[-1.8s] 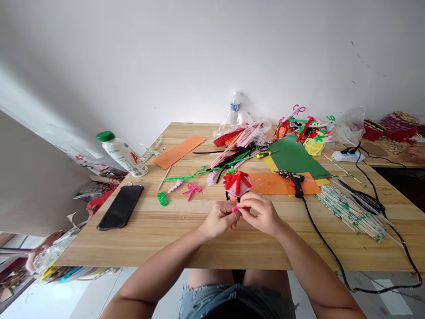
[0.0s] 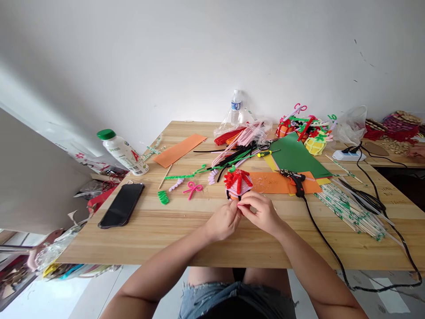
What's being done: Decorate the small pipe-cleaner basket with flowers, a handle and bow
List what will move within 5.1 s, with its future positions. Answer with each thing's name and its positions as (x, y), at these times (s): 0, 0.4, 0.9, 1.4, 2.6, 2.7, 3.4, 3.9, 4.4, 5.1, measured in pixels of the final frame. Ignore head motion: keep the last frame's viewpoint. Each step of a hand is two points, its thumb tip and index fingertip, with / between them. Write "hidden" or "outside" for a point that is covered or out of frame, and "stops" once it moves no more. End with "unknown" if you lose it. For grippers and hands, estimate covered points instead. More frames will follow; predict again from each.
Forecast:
small pink pipe-cleaner flower: (238, 204) (240, 203) (236, 200) (239, 203) (215, 183) (215, 183) (287, 200) (287, 211) (215, 182) (234, 198)
black hot glue gun: (297, 179) (297, 179) (297, 179) (297, 179) (296, 178) (297, 176) (298, 175) (316, 155) (279, 187) (283, 201)
left hand: (241, 209)/(243, 212) (241, 208)/(241, 215) (237, 200)/(237, 210) (237, 206)/(238, 208) (217, 184)/(222, 185) (216, 183)/(222, 185) (286, 202)/(284, 198) (284, 211)/(281, 207) (215, 181)/(220, 183) (236, 196)/(240, 201)
right hand: (242, 204)/(239, 207) (242, 204)/(237, 205) (242, 206)/(237, 196) (241, 205)/(237, 201) (295, 185)/(297, 185) (297, 183)/(299, 184) (298, 181)/(300, 183) (311, 170)/(312, 170) (276, 202)/(269, 193) (282, 213)/(276, 204)

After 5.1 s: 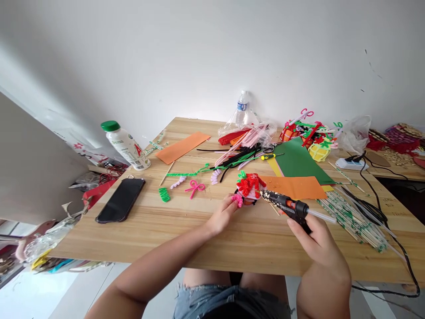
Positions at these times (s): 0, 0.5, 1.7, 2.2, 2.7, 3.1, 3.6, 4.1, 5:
black hot glue gun: (291, 207) (281, 212) (280, 210) (281, 211) (281, 213) (280, 213) (279, 211) (280, 210) (276, 217)
right hand: (288, 219)/(281, 210) (278, 225)/(274, 215) (279, 222)/(277, 214) (278, 224)/(276, 215) (278, 225)/(277, 214) (277, 225)/(277, 211) (276, 223)/(275, 211) (276, 222)/(274, 217) (272, 229)/(274, 214)

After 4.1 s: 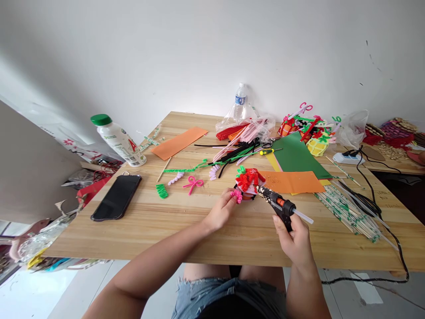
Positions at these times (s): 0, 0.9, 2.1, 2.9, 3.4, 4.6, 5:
small pink pipe-cleaner flower: (238, 196) (238, 196) (237, 196) (240, 201) (244, 206) stops
black hot glue gun: (280, 204) (276, 211) hidden (299, 181) stops
left hand: (239, 194)/(240, 204) (239, 195)/(240, 204) (239, 195)/(235, 205) (242, 200)/(239, 212) (246, 205)/(244, 217) (247, 205)/(248, 203) (249, 208)/(248, 208)

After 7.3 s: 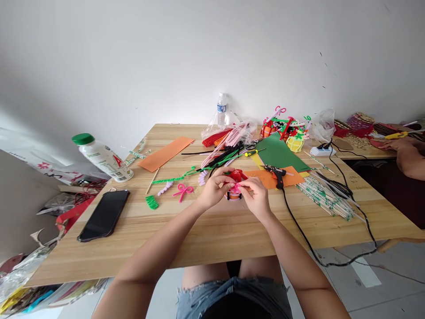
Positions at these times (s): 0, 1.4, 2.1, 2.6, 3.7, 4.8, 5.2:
left hand: (236, 183)/(236, 186) (234, 183)/(236, 183) (233, 184)/(235, 184) (233, 185)/(236, 184) (236, 192)/(237, 184) stops

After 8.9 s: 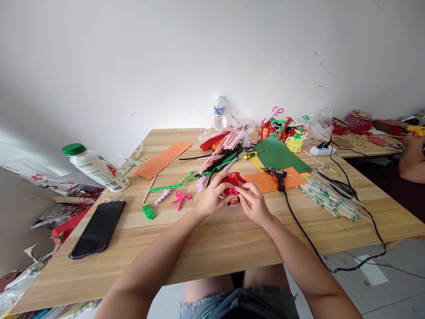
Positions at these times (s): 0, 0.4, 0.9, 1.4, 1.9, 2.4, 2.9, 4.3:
small pink pipe-cleaner flower: (235, 191) (234, 191) (235, 191) (234, 191) (234, 191) (234, 191) (234, 190) (220, 182)
left hand: (235, 195)/(235, 188) (235, 195)/(234, 188) (235, 195)/(235, 188) (235, 195)/(234, 188) (235, 195)/(235, 188) (235, 194)/(235, 188) (235, 196)/(235, 187) (219, 189)/(219, 171)
right hand: (242, 195)/(232, 187) (242, 195)/(233, 186) (241, 195)/(232, 186) (242, 195)/(233, 186) (242, 195)/(233, 186) (241, 195)/(233, 187) (242, 195)/(233, 186) (245, 190)/(242, 187)

